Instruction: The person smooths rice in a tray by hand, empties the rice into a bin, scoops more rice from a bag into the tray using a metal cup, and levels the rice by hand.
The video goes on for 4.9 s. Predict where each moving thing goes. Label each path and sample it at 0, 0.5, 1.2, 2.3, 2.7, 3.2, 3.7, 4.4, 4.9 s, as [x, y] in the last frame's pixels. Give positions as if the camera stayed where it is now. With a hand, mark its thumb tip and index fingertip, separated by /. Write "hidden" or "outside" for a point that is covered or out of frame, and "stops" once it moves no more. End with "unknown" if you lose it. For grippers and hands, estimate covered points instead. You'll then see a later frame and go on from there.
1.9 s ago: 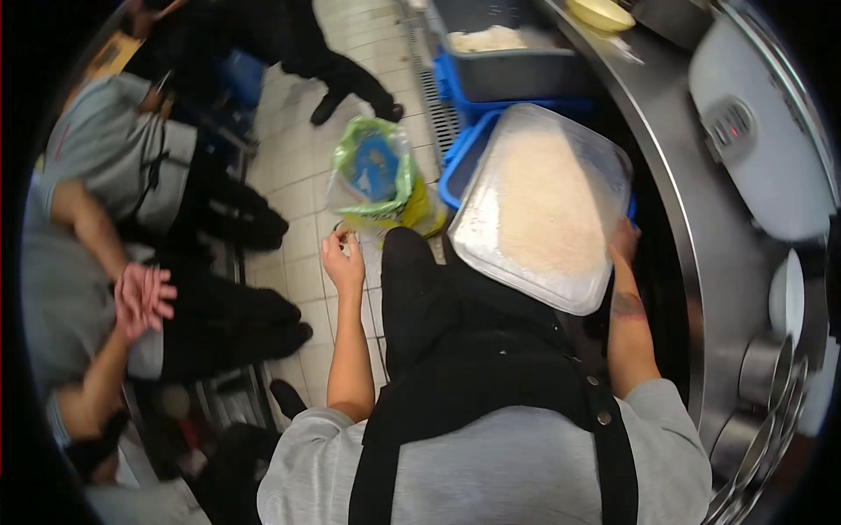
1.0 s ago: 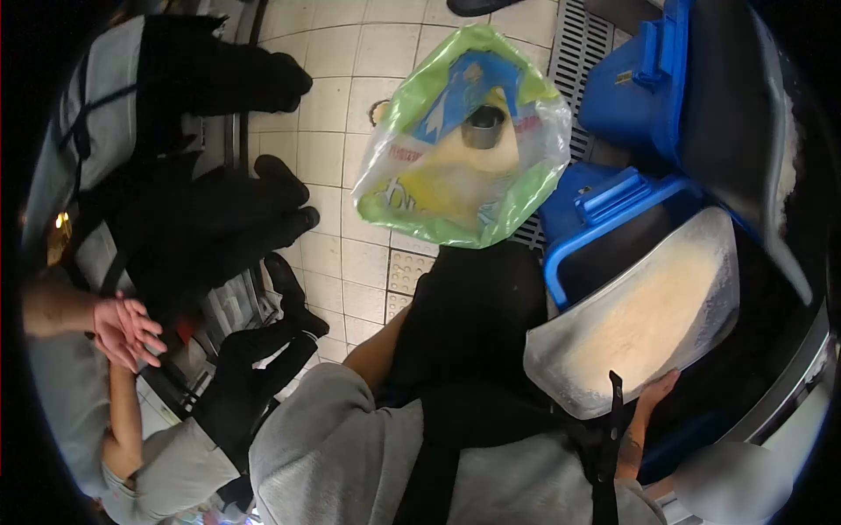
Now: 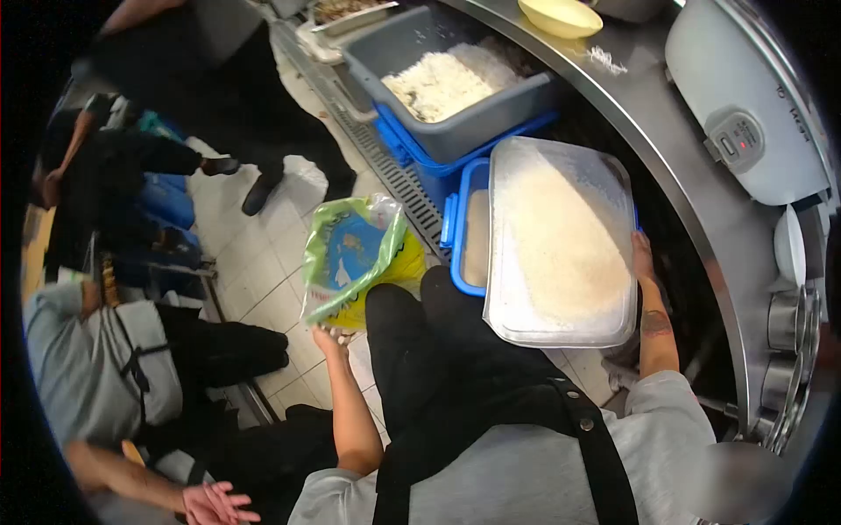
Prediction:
green and yellow plastic rice bag: [360, 260] [367, 209] [354, 204] stops
left hand: [313, 318]/[322, 315] [333, 239]/[335, 251] [368, 216]/[354, 202] [507, 182]/[504, 170] [488, 212]/[495, 194] [577, 244]/[575, 211] [555, 257]/[567, 241] [581, 222]/[600, 211] [574, 285]/[590, 276]
right hand: [634, 232]/[635, 229] [630, 229]/[632, 225] [629, 240]/[630, 241] [632, 286]/[634, 287] [629, 257]/[631, 259] [632, 248]/[635, 253] [639, 237]/[639, 242] stops

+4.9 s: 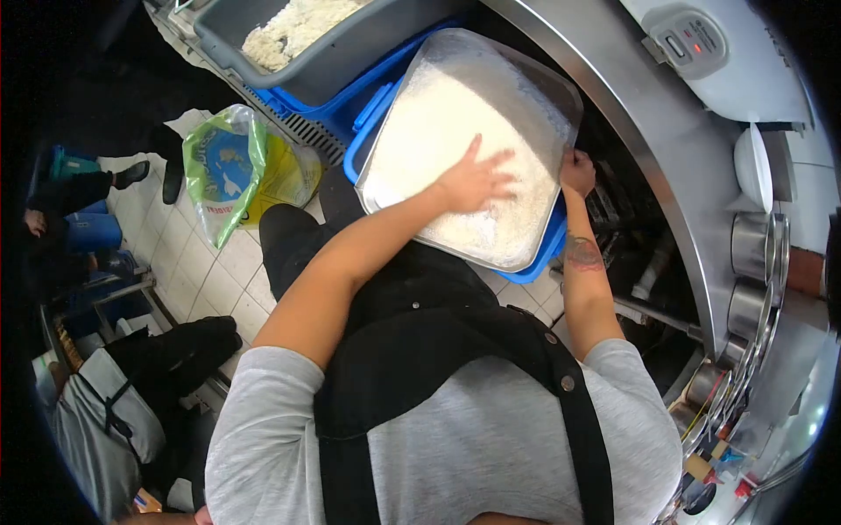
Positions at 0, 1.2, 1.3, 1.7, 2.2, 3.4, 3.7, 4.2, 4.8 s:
left hand: [491, 208]/[510, 196] [451, 185]/[442, 144] [432, 178]/[405, 138] [481, 121]/[461, 85] [460, 188]/[471, 160] [485, 170]/[502, 157] [467, 155]/[480, 148] [527, 111]/[540, 95] [507, 269]/[538, 251]
right hand: [567, 145]/[570, 152] [566, 145]/[571, 150] [567, 147]/[571, 151] [567, 147]/[570, 152] [568, 146]/[572, 151] [567, 146]/[571, 153] [567, 145]/[570, 152] [568, 145]/[571, 152] [557, 199]/[562, 206]

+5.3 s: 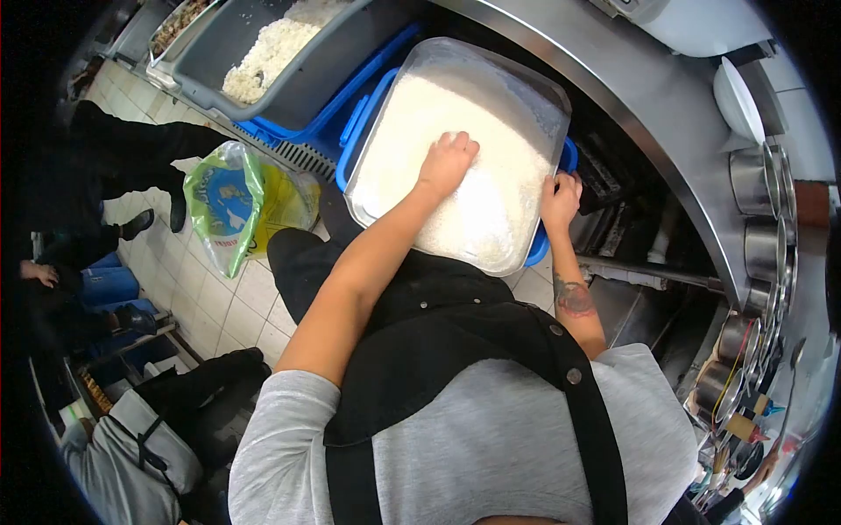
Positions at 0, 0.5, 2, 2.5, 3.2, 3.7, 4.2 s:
left hand: [462, 161]/[469, 153] [493, 124]/[499, 111] [436, 127]/[447, 115] [453, 126]/[477, 101] [438, 177]/[445, 167] [467, 132]/[493, 112] [487, 207]/[496, 198]

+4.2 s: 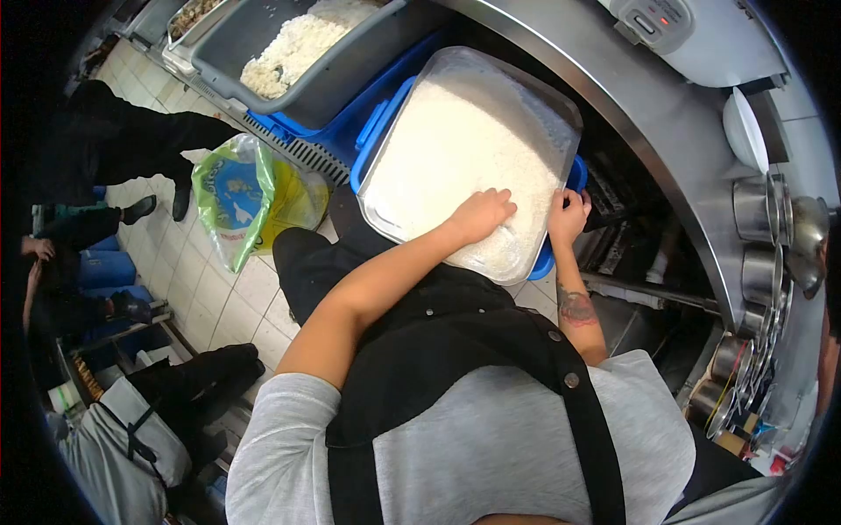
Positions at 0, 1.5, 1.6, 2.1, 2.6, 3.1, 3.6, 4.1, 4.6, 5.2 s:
left hand: [499, 220]/[508, 212] [521, 170]/[527, 143] [512, 187]/[520, 167] [504, 104]/[517, 95] [513, 150]/[515, 128] [536, 149]/[531, 138] [517, 134]/[525, 114] [517, 115]/[534, 104] [467, 247]/[496, 225] [478, 196]/[491, 184]

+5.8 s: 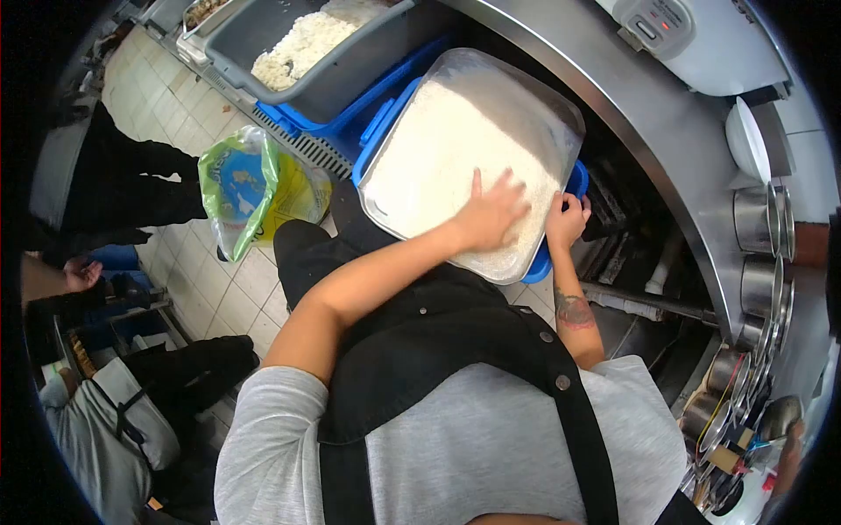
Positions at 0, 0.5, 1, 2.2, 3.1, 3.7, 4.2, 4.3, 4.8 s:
left hand: [510, 235]/[527, 206] [488, 170]/[496, 152] [497, 119]/[529, 107] [473, 237]/[490, 199] [473, 186]/[490, 172] [404, 138]/[405, 120] [391, 179]/[400, 156] stops
right hand: [556, 194]/[560, 199] [559, 194]/[561, 201] [558, 194]/[561, 199] [558, 195]/[560, 199] [557, 193]/[559, 197] [538, 225]/[555, 204] [495, 234]/[525, 199] [470, 233]/[507, 190] [482, 158]/[489, 136]

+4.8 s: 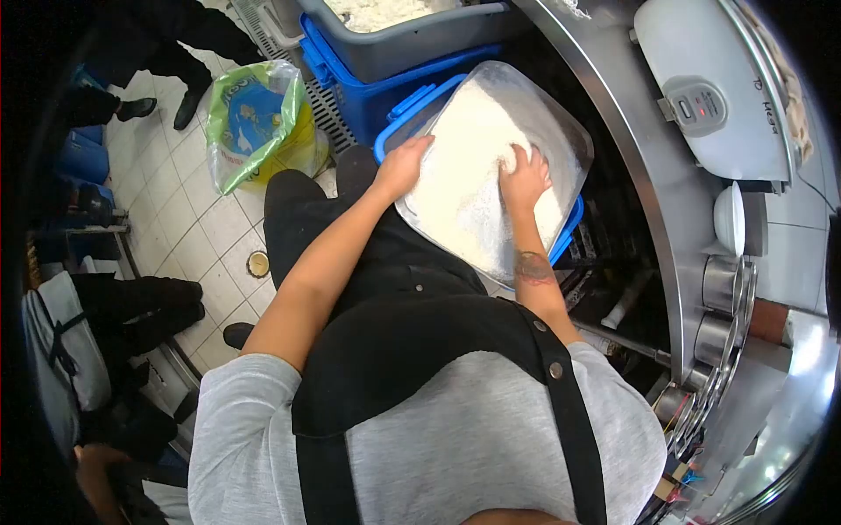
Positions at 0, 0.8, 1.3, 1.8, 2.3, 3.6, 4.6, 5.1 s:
right hand: [502, 166]/[515, 148] [544, 163]/[538, 146] [436, 224]/[425, 208] [491, 176]/[492, 159] [561, 155]/[557, 137] [516, 183]/[512, 164] [508, 165]/[513, 152] [553, 144]/[552, 122]

